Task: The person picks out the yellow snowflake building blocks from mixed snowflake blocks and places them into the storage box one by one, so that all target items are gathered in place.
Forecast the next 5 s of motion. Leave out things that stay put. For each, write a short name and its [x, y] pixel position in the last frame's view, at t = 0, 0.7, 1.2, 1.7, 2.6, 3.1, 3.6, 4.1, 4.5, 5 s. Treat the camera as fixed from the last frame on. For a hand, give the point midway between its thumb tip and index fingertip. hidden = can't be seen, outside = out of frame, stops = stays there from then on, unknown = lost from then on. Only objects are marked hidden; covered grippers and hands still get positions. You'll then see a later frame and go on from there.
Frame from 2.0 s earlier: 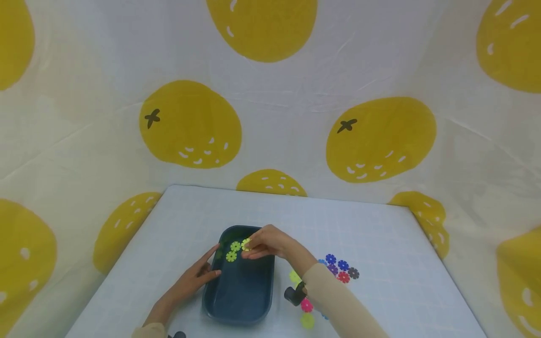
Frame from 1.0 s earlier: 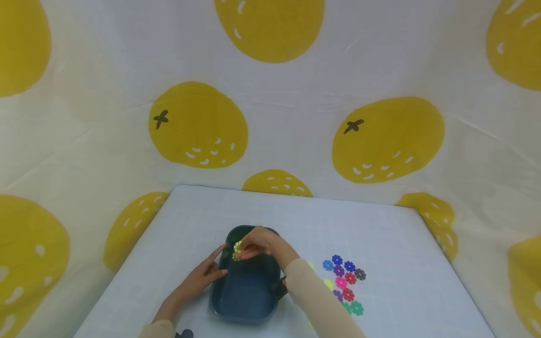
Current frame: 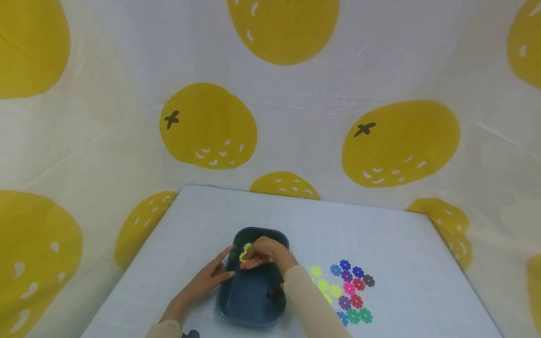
yellow snowflake block: [243, 256] [241, 267] stops
right hand: [241, 260] [240, 271] [240, 271] [245, 272] [253, 248] [291, 242] [313, 258] [318, 269] stops

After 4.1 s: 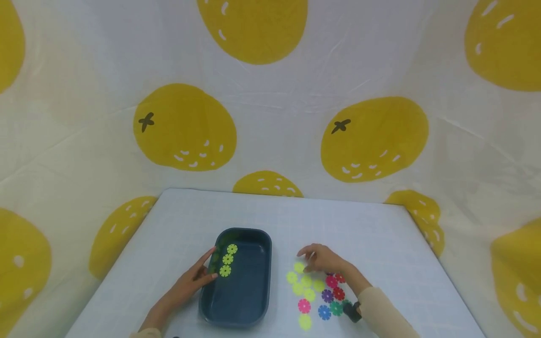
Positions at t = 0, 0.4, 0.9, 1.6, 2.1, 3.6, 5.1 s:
yellow snowflake block: [299, 267] [299, 267] [299, 267] [299, 267] [299, 267] [302, 260] [278, 243]
right hand: [300, 265] [300, 267] [300, 267] [298, 269] [299, 270] [301, 265] [275, 247]

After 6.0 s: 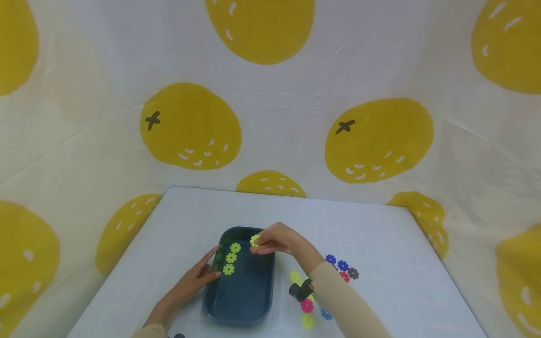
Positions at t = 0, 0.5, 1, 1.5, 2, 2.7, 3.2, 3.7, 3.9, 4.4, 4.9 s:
yellow snowflake block: [255, 240] [238, 244] [229, 251] [228, 258] [226, 266] [224, 278] [224, 281] stops
right hand: [251, 244] [234, 248] [225, 256] [226, 263] [223, 271] [222, 283] [222, 285] [222, 286] [222, 286] [223, 280] [225, 278]

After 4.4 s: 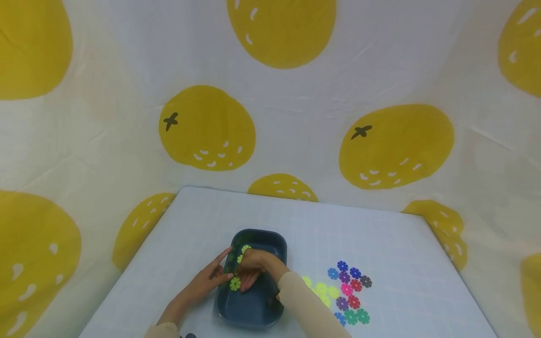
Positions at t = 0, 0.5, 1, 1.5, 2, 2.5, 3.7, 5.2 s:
right hand: [235, 281] [237, 280] [237, 273] [239, 267] [248, 259] [272, 253] [304, 265] [304, 280]

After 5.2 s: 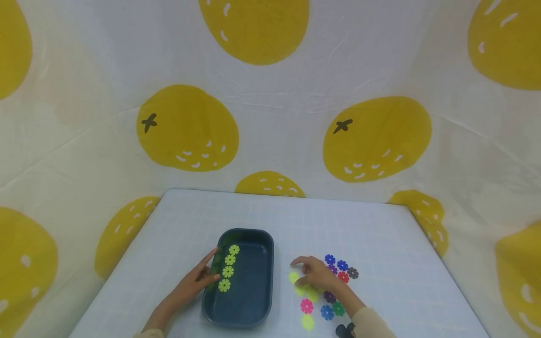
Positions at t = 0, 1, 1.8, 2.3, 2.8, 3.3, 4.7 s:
yellow snowflake block: [294, 278] [293, 277] [293, 277] [293, 275] [292, 270] [294, 267] [284, 258]
right hand: [292, 277] [291, 279] [291, 279] [289, 279] [289, 272] [291, 267] [280, 260]

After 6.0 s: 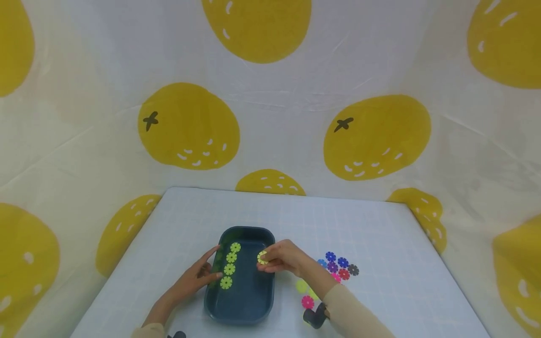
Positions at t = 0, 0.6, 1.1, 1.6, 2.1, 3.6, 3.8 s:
yellow snowflake block: [262, 257] [252, 257] [241, 258] [230, 259] [228, 264] [225, 293] [223, 296]
right hand: [258, 259] [246, 261] [236, 261] [226, 263] [224, 266] [221, 296] [222, 297]

